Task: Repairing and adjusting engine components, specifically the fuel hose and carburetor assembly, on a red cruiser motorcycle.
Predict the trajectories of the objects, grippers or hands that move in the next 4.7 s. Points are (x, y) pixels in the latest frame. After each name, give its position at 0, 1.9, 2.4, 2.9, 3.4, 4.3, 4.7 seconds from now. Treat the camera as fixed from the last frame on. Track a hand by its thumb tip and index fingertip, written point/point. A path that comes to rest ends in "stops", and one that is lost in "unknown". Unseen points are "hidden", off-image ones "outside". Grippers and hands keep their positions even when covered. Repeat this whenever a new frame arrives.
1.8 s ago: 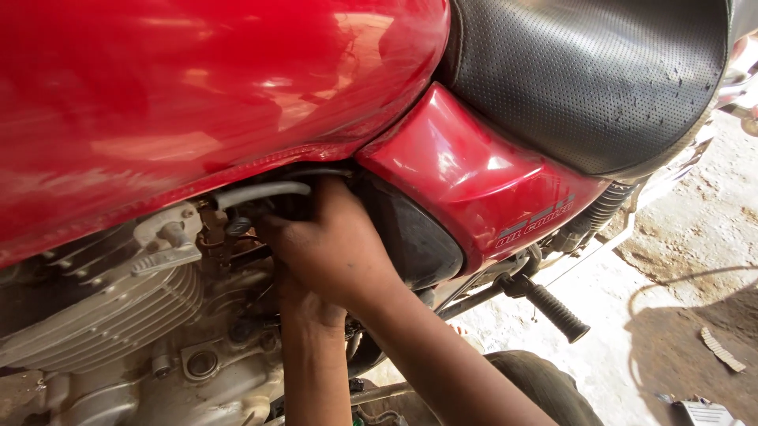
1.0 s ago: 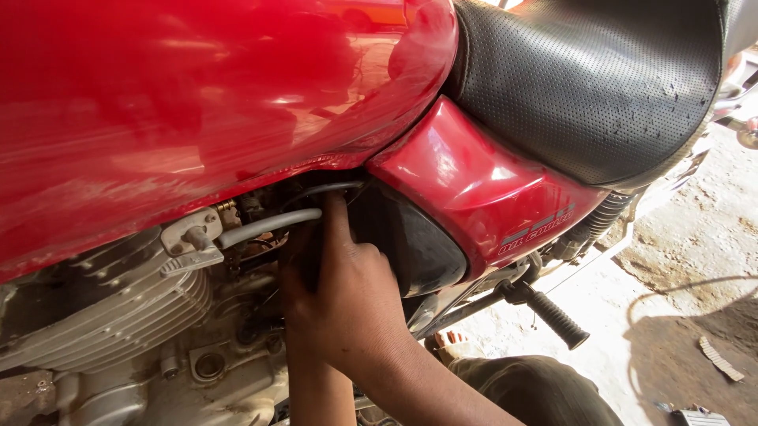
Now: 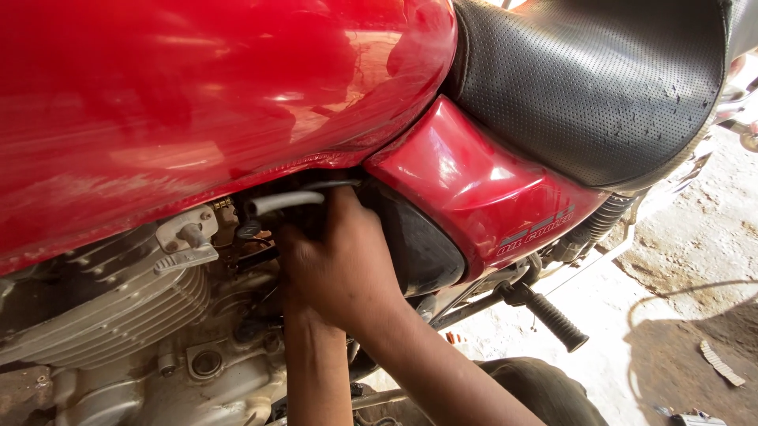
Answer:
grey rubber fuel hose: (287, 199) hidden hidden hidden (276, 250) (253, 256) (252, 244)
left hand: (316, 237)/(331, 222) (138, 417)/(147, 391) (144, 287)/(152, 270) (232, 239)/(236, 231) (299, 253)/(311, 256) (287, 235)/(302, 213) (297, 229)/(315, 209)
right hand: (287, 228)/(311, 190) (336, 197)/(346, 193) unknown

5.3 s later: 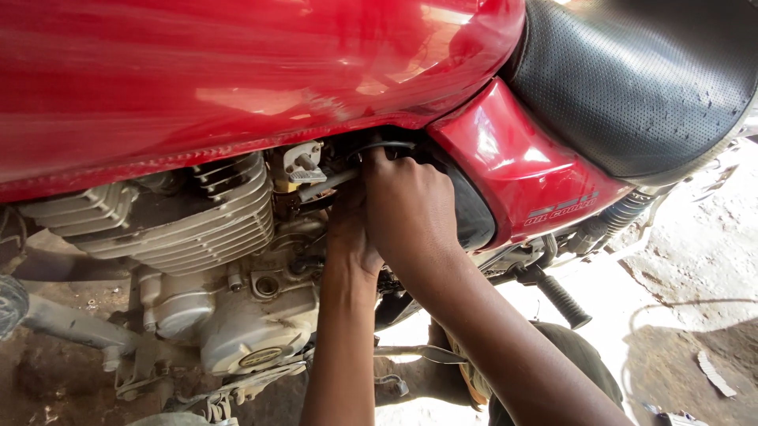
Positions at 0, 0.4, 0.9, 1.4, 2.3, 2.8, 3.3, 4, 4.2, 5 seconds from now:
grey rubber fuel hose: (329, 183) (337, 170) (351, 183) (353, 173) (356, 166) (353, 167) hidden hidden hidden hidden
left hand: (361, 178)/(378, 163) (365, 175)/(373, 155) (368, 181)/(374, 165) (359, 169)/(371, 147) (363, 173)/(373, 141) (379, 172)/(384, 143) (369, 170)/(382, 148) (352, 160)/(379, 136) (346, 159)/(378, 134) (355, 165)/(371, 146)
right hand: (382, 184)/(382, 162) (384, 178)/(385, 176) (377, 188)/(370, 172) (373, 165)/(374, 163) (383, 162)/(384, 165) (385, 165)/(388, 170) (386, 167)/(387, 168) (368, 164)/(384, 168) (366, 161)/(382, 166) (384, 174)/(387, 172)

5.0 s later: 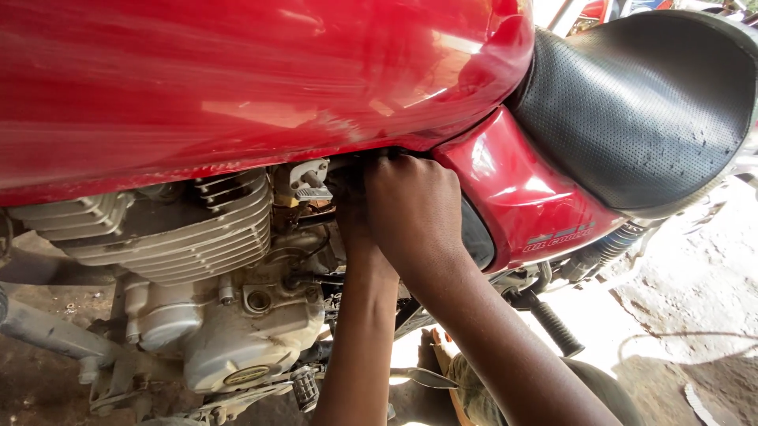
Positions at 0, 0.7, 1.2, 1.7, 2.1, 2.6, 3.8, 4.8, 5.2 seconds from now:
grey rubber fuel hose: hidden (370, 172) (376, 169) (397, 153) (376, 191) (353, 232) (384, 145) (375, 167) (369, 193)
left hand: (353, 174)/(370, 157) (385, 181)/(373, 169) (387, 184)/(392, 175) (377, 194)/(379, 180) (369, 189)/(378, 189) (380, 188)/(387, 190) (385, 193)/(381, 206) (363, 176)/(386, 161) (383, 193)/(389, 174)
right hand: (383, 185)/(386, 183) (410, 274)/(393, 263) (427, 220)/(411, 198) (423, 192)/(420, 171) (383, 204)/(371, 200) (407, 183)/(390, 192) (373, 175)/(367, 183) (383, 178)/(383, 170) (392, 192)/(391, 171)

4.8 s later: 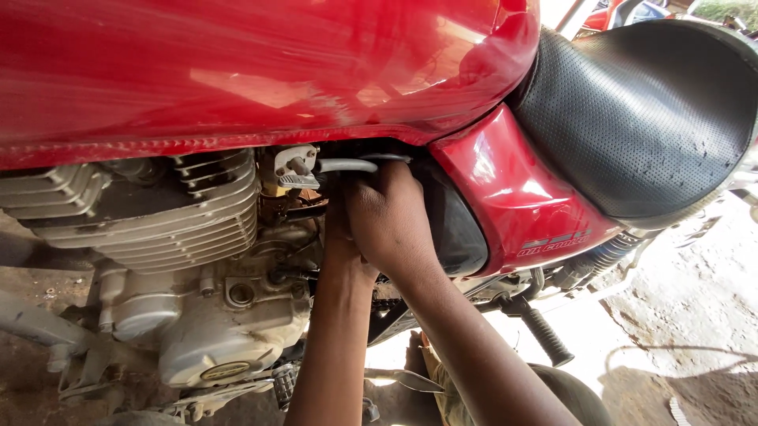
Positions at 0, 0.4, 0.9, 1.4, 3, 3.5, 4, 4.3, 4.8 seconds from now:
grey rubber fuel hose: (348, 164) (339, 191) (383, 160) (411, 178) (411, 205) hidden hidden hidden hidden
left hand: (343, 174)/(367, 160) (364, 193)/(371, 174) (399, 223)/(401, 200) (394, 230)/(399, 216) (405, 219)/(403, 209) (402, 227)/(399, 202) (407, 219)/(379, 199) (386, 224)/(367, 204) (398, 222)/(385, 208)
right hand: (355, 176)/(358, 168) (362, 191)/(364, 168) (415, 214)/(415, 205) (450, 218)/(438, 210) unknown

